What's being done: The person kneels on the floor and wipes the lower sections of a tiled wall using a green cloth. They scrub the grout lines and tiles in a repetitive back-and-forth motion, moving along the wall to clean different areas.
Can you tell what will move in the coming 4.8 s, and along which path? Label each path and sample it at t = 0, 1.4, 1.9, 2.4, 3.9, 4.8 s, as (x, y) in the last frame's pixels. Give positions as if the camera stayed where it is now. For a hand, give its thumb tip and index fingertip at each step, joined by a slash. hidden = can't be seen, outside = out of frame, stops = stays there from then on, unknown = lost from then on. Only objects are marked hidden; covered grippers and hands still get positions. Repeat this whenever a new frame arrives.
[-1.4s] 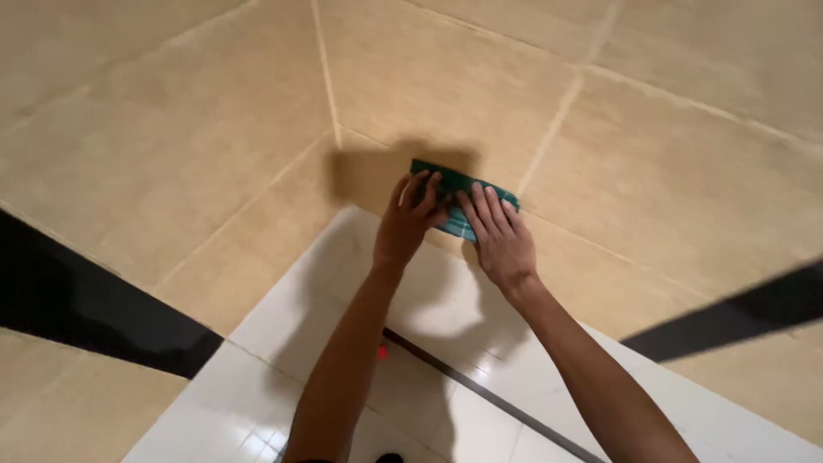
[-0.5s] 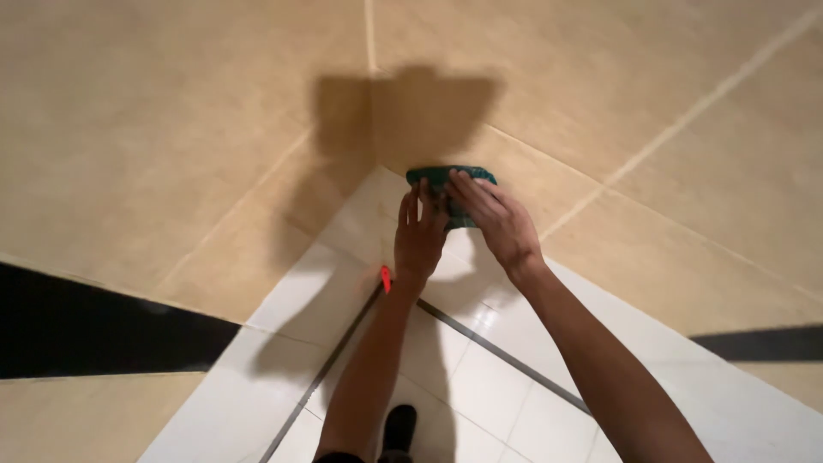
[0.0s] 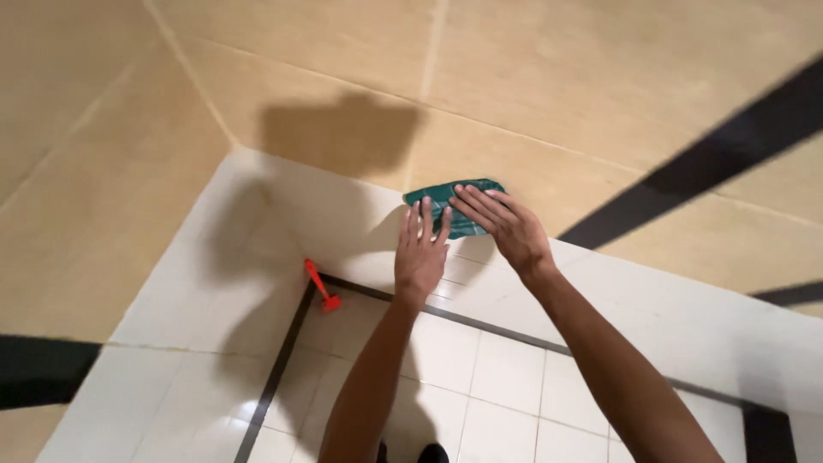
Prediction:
green plaid cloth: (455, 208) (529, 131) (523, 152) (519, 158) (583, 122) (613, 137)
left hand: (450, 245)/(446, 207) (499, 164)/(520, 125) (499, 181)/(514, 150) (498, 186)/(510, 155) (560, 160)/(588, 110) (581, 169)/(624, 128)
right hand: (497, 215)/(453, 197) (534, 162)/(536, 118) (526, 184)/(537, 141) (522, 190)/(532, 146) (594, 147)/(602, 106) (609, 166)/(632, 126)

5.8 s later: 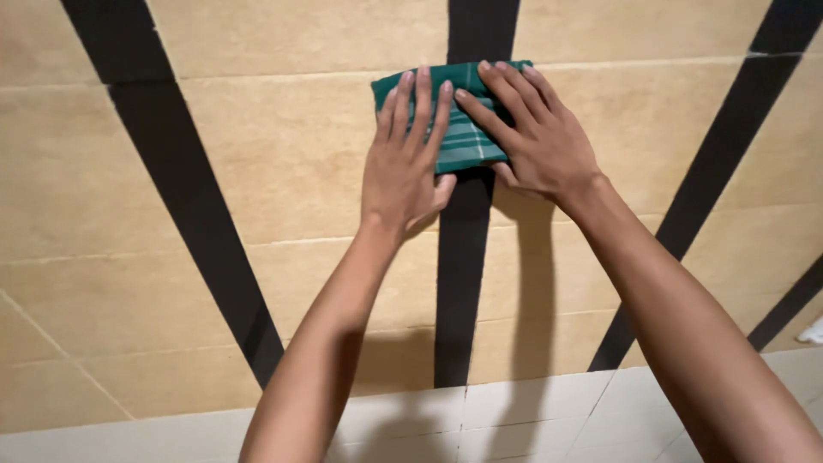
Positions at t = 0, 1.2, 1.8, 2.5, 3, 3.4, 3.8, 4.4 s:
green plaid cloth: (454, 116) (392, 161) (337, 193) (449, 169) (525, 171) (498, 185) (444, 181) (378, 214)
left hand: (452, 176)/(445, 81) (386, 208)/(380, 133) (356, 237)/(317, 175) (453, 225)/(437, 147) (502, 221)/(522, 140) (463, 227)/(499, 157) (413, 227)/(439, 155) (392, 254)/(362, 202)
right hand: (489, 154)/(460, 91) (394, 211)/(395, 139) (361, 219)/(325, 165) (474, 201)/(449, 143) (528, 218)/(534, 147) (490, 233)/(507, 170) (442, 225)/(450, 168) (407, 229)/(370, 196)

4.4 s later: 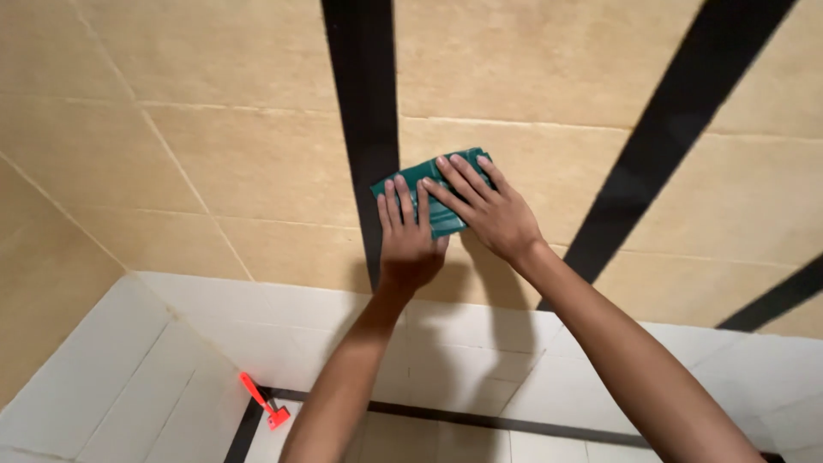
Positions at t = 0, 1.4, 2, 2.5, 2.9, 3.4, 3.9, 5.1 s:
green plaid cloth: (435, 194) (515, 227) (442, 255) (506, 262) (550, 292) (518, 287) (425, 279) (437, 227)
left hand: (446, 231)/(420, 183) (493, 238)/(519, 213) (447, 294)/(428, 251) (498, 308)/(494, 265) (531, 323)/(541, 284) (498, 300)/(507, 273) (402, 305)/(406, 280) (407, 236)/(412, 206)
right hand: (463, 209)/(428, 178) (494, 263)/(524, 225) (478, 267)/(438, 245) (544, 277)/(495, 259) (555, 320)/(556, 280) (500, 322)/(528, 286) (444, 302)/(427, 271) (451, 258)/(440, 213)

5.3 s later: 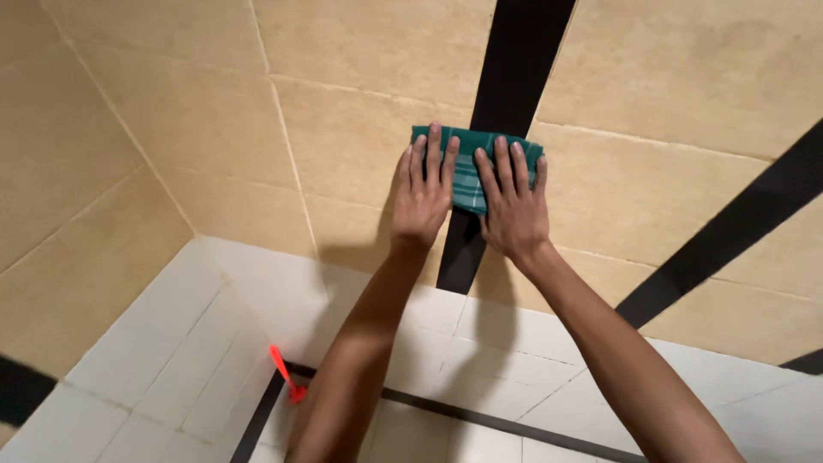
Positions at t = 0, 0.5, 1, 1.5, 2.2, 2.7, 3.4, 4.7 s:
green plaid cloth: (473, 167) (477, 194) (465, 223) (463, 237) (470, 223) (447, 184) (426, 137) (522, 157)
left hand: (436, 174)/(450, 133) (434, 200)/(453, 163) (421, 229)/(434, 198) (434, 276)/(434, 215) (452, 255)/(439, 200) (416, 207)/(416, 168) (406, 160)/(399, 123) (473, 170)/(492, 130)
right hand: (480, 213)/(481, 152) (484, 234)/(489, 179) (483, 254)/(474, 206) (485, 263)/(467, 222) (480, 256)/(472, 210) (466, 221)/(445, 170) (437, 178)/(420, 126) (509, 191)/(530, 140)

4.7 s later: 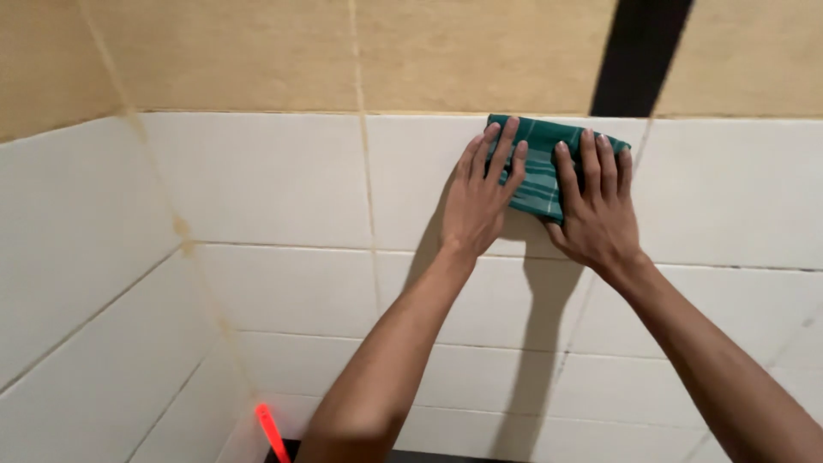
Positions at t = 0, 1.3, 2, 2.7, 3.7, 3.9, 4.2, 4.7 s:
green plaid cloth: (554, 167) (433, 215) (488, 210) (592, 239) (455, 234) (463, 233) (465, 242) (542, 257)
left hand: (498, 189)/(520, 139) (416, 255)/(403, 209) (485, 256)/(471, 197) (561, 250)/(597, 219) (426, 263)/(435, 217) (442, 268)/(443, 222) (463, 290)/(446, 233) (507, 288)/(524, 243)
right hand: (540, 209)/(564, 146) (459, 232)/(429, 194) (515, 245)/(489, 193) (583, 279)/(603, 224) (478, 256)/(454, 212) (492, 248)/(460, 215) (499, 256)/(462, 228) (587, 280)/(543, 243)

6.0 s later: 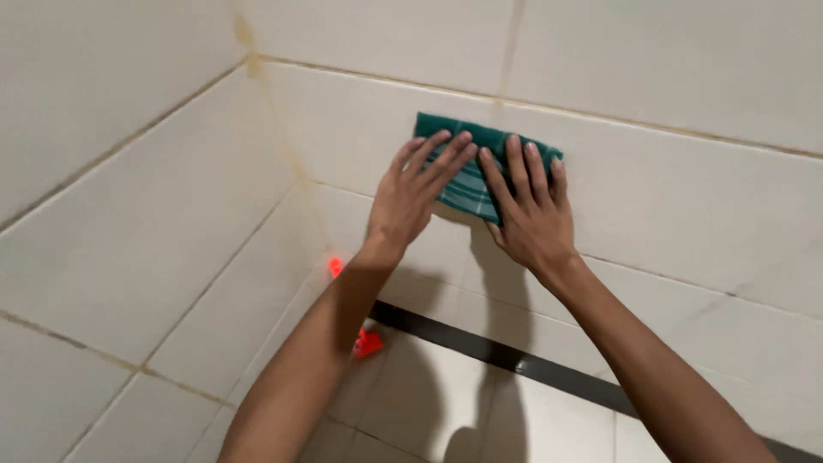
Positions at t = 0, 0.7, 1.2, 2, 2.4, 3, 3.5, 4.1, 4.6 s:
green plaid cloth: (482, 166) (434, 162) (443, 171) (488, 159) (433, 148) (418, 173) (452, 194) (604, 222) (655, 238)
left hand: (416, 180)/(473, 144) (428, 197)/(413, 149) (440, 210)/(426, 172) (454, 182)/(483, 147) (389, 182)/(414, 135) (384, 213)/(398, 163) (429, 232)/(435, 185) (550, 256)/(595, 209) (592, 267)/(657, 232)
right hand: (491, 217)/(486, 155) (457, 198)/(428, 141) (470, 210)/(432, 158) (465, 211)/(507, 157) (433, 199)/(441, 140) (442, 213)/(409, 163) (482, 225)/(451, 182) (636, 269)/(615, 207) (638, 286)/(672, 236)

